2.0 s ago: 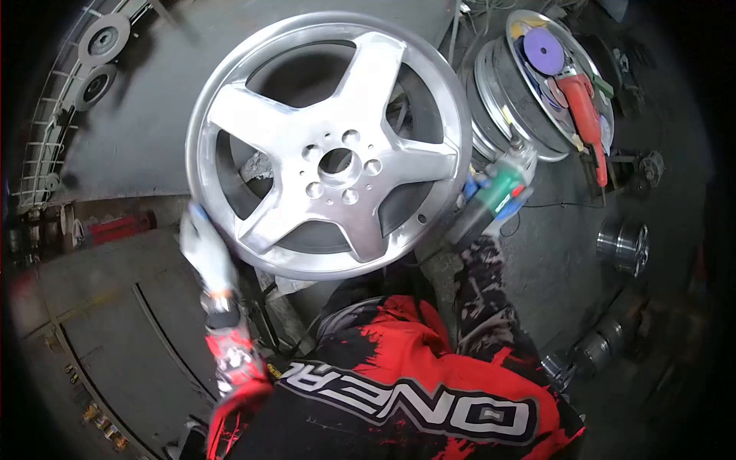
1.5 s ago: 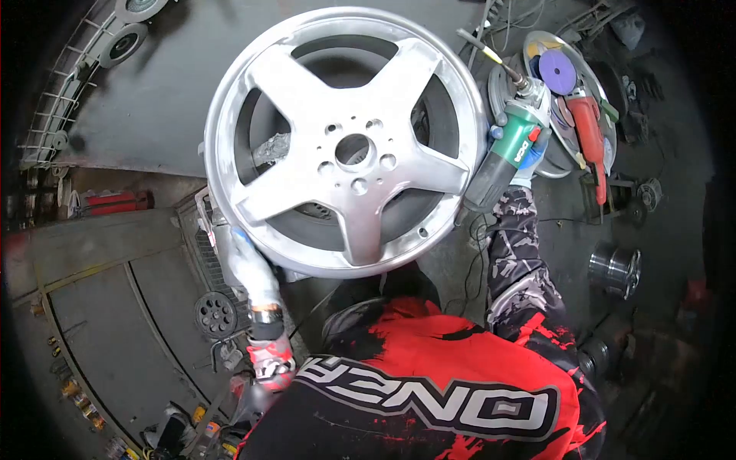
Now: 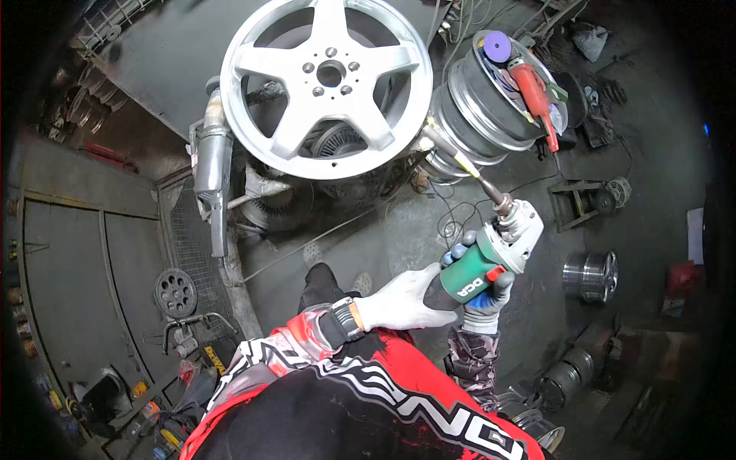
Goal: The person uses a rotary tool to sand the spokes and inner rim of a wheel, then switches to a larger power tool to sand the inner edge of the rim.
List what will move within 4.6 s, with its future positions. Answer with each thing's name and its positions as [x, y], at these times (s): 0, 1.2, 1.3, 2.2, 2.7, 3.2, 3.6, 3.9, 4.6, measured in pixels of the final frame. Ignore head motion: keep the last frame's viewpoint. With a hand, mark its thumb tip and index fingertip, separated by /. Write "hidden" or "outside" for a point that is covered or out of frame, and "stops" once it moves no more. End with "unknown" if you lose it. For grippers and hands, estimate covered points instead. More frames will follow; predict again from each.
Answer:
green grinder with sanding bit: [481, 264] [432, 212] [437, 201] [436, 200] [432, 205] [424, 207] [416, 202] stops
left hand: [451, 315]/[447, 268] [441, 186]/[442, 183] [446, 179]/[445, 175] [445, 186]/[447, 174] [440, 188]/[435, 188] [433, 190]/[429, 189] [423, 179]/[423, 181] [419, 179]/[420, 179] [425, 189]/[423, 190]
right hand: [513, 279]/[469, 230] [453, 209]/[447, 196] [455, 196]/[451, 191] [453, 195]/[447, 193] [448, 200]/[443, 196] [442, 199]/[434, 193] [429, 196]/[430, 191] [426, 195]/[429, 187] [427, 192]/[423, 185]

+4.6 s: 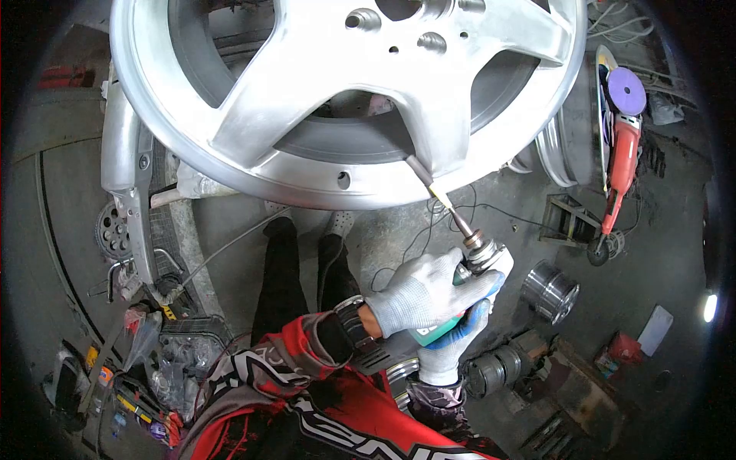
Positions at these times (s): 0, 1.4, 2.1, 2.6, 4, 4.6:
green grinder with sanding bit: [458, 293] [448, 297] [462, 294] [463, 295] [465, 298] [465, 307]
left hand: [479, 281]/[469, 262] [473, 285]/[466, 263] [491, 283]/[470, 266] [493, 295]/[474, 271] [494, 282]/[460, 272] [473, 299]/[477, 282]

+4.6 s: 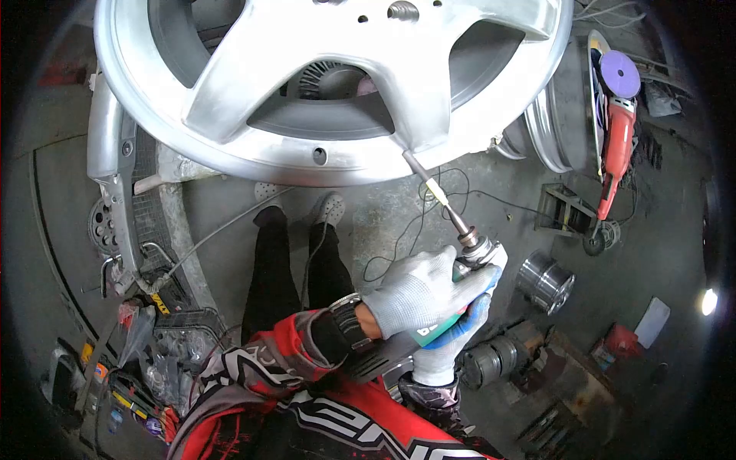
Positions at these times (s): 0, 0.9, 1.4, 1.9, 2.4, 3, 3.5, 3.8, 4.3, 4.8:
green grinder with sanding bit: [454, 292] [450, 284] [447, 273] [447, 271] [444, 270] [445, 272] [440, 277] [414, 278] [415, 278] [434, 280]
left hand: [463, 284]/[468, 267] [453, 285]/[466, 264] [457, 279]/[474, 251] [465, 268]/[472, 242] [459, 271]/[474, 247] [457, 274]/[471, 254] [460, 273]/[459, 259] [442, 263]/[430, 253] [440, 263]/[427, 249] [460, 265]/[446, 255]
right hand: [487, 291]/[467, 257] [480, 292]/[465, 254] [478, 276]/[460, 250] [469, 272]/[454, 248] [472, 271]/[458, 243] [476, 277]/[457, 248] [465, 282]/[445, 248] [444, 286]/[420, 255] [446, 284]/[424, 254] [465, 285]/[443, 256]

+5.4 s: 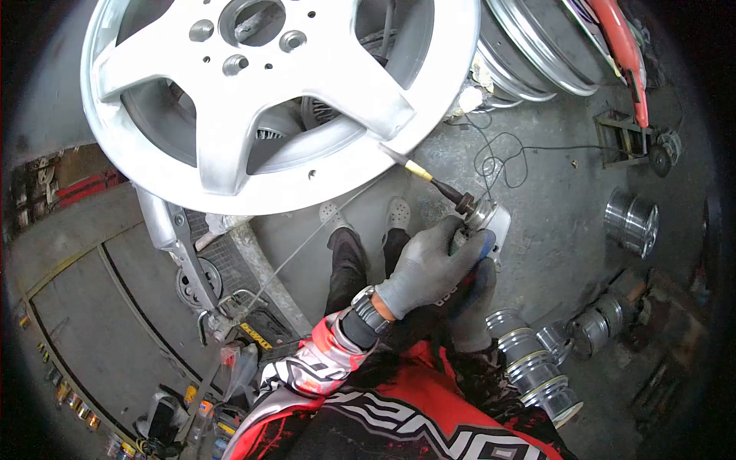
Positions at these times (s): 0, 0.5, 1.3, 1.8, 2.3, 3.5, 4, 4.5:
green grinder with sanding bit: [458, 258] [437, 266] [402, 285] [390, 286] [434, 270] [414, 289] [455, 274] [409, 290]
left hand: [475, 238]/[463, 231] [457, 245]/[444, 235] [424, 267]/[411, 258] [414, 270]/[399, 262] [456, 256]/[444, 240] [421, 273]/[411, 265] [468, 261]/[452, 248] [419, 290]/[429, 270]
right hand: [484, 256]/[461, 236] [464, 261]/[443, 240] [435, 277]/[419, 255] [419, 280]/[398, 262] [459, 273]/[442, 248] [433, 284]/[421, 254] [481, 269]/[473, 234] [431, 294]/[421, 255]

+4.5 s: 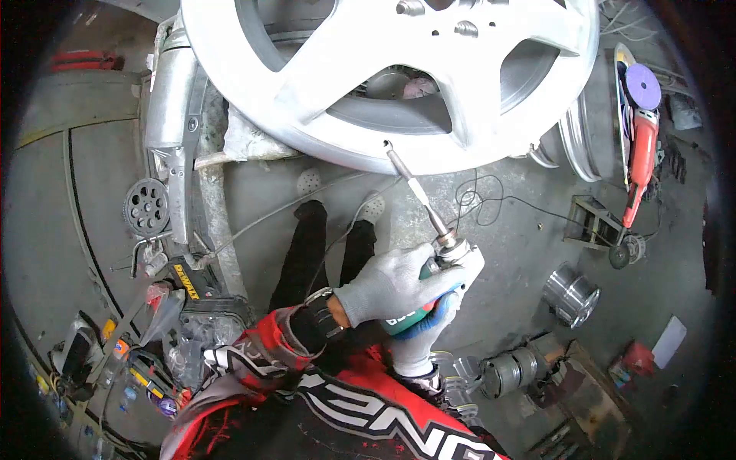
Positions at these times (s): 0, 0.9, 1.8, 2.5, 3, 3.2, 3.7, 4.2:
green grinder with sanding bit: [431, 285] [431, 280] [429, 279] [441, 276] [457, 270] [447, 271] [445, 269] [415, 273]
left hand: [441, 287]/[455, 272] [451, 281]/[448, 261] [451, 270]/[431, 267] [469, 267]/[454, 261] [484, 260]/[464, 261] [477, 261]/[459, 258] [474, 259]/[457, 252] [442, 266]/[427, 253]
right hand: [456, 294]/[447, 258] [450, 287]/[443, 254] [449, 290]/[425, 256] [461, 289]/[441, 256] [480, 287]/[460, 251] [466, 285]/[453, 254] [456, 276]/[448, 252] [434, 280]/[433, 255]

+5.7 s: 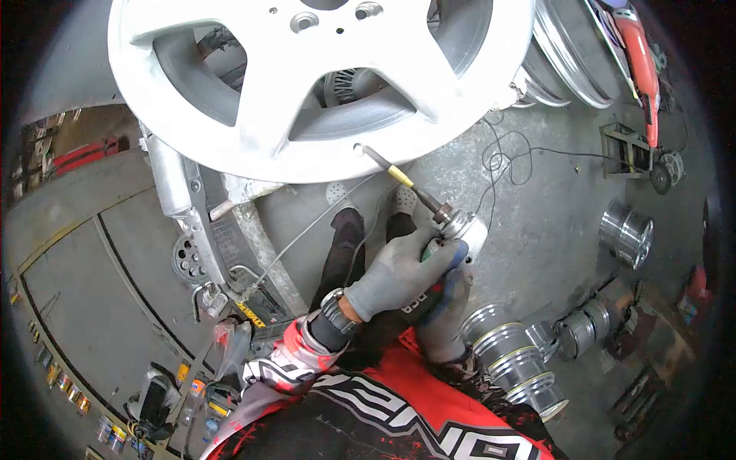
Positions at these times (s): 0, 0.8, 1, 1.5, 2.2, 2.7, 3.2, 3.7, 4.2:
green grinder with sanding bit: [432, 263] [427, 268] [439, 262] [462, 254] [474, 249] [458, 261] [442, 267] [444, 270] [436, 270]
left hand: [451, 252]/[446, 239] [446, 258]/[442, 245] [457, 252]/[453, 237] [482, 235]/[475, 237] [495, 233]/[483, 232] [480, 241]/[467, 241] [465, 249]/[452, 246] [455, 266]/[464, 246] [448, 261]/[452, 241]
right hand: [455, 264]/[441, 242] [453, 266]/[438, 243] [458, 262]/[444, 240] [487, 258]/[464, 233] [497, 257]/[475, 234] [478, 263]/[452, 241] [464, 268]/[444, 244] [470, 266]/[456, 236] [459, 272]/[442, 239]

